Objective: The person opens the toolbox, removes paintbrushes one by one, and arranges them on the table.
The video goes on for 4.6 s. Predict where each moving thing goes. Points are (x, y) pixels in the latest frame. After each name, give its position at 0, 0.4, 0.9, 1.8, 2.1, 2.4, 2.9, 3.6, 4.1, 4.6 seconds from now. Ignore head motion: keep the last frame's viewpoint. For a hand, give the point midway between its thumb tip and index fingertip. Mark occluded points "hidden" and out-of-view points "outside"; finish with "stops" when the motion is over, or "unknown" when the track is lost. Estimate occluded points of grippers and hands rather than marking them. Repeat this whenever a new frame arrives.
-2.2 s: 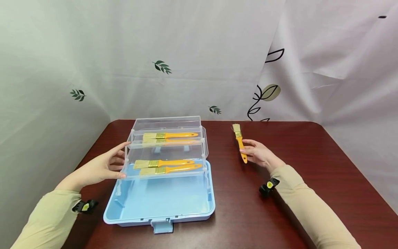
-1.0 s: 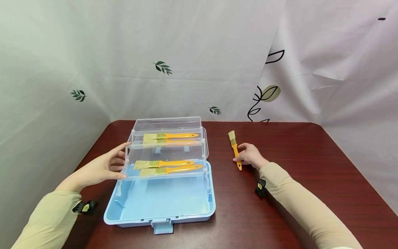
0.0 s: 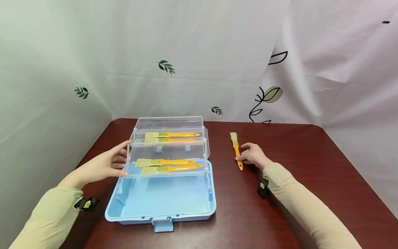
right hand: (237, 154) (236, 151) (232, 150) (220, 144) (214, 137) (206, 129) (191, 120) (177, 134) (178, 137) (179, 138)

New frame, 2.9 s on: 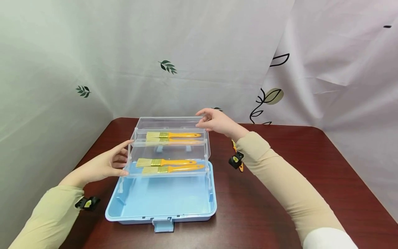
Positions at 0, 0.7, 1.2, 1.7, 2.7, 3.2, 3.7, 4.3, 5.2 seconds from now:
yellow-handled paintbrush: (173, 140) (173, 140) (173, 140) (173, 140) (173, 140) (173, 140) (173, 139) (173, 138) (172, 127)
right hand: (192, 121) (179, 135) (179, 137) (180, 138) (180, 139) (179, 140) (180, 138) (179, 138) (176, 131)

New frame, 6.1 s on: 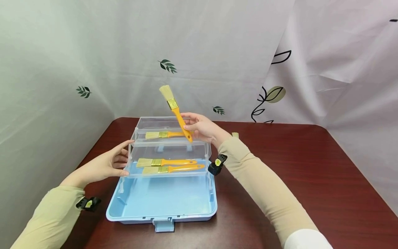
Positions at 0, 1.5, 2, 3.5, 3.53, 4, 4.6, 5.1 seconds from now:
yellow-handled paintbrush: (178, 114) (198, 134) (209, 142) (246, 143) (246, 143) (252, 144) (251, 149) (249, 149)
right hand: (177, 120) (197, 141) (207, 148) (244, 146) (244, 146) (250, 147) (251, 151) (249, 152)

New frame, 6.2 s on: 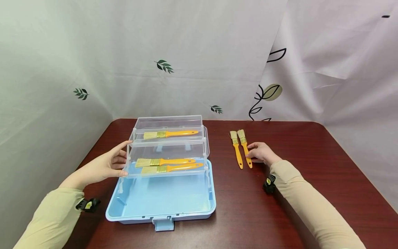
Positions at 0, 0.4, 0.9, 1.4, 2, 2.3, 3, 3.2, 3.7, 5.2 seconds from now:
right hand: (245, 153) (245, 153) (246, 152) (246, 150) (241, 150) (238, 151) (224, 138) (218, 136) (198, 131) (175, 135)

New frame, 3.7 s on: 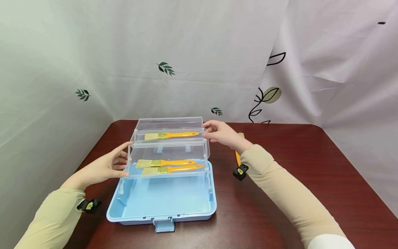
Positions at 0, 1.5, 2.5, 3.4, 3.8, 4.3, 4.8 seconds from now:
right hand: (199, 132) (176, 137) (174, 135) (174, 137) (176, 137) (175, 138) (172, 133)

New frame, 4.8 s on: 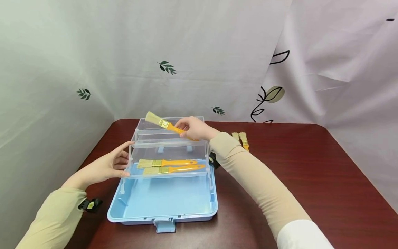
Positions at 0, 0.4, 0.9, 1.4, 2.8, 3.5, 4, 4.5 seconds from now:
yellow-handled paintbrush: (173, 128) (178, 112) (184, 117) (189, 126) (227, 152) (242, 158) (255, 157) (255, 154)
right hand: (173, 133) (176, 119) (180, 122) (186, 132) (224, 157) (241, 162) (253, 160) unknown

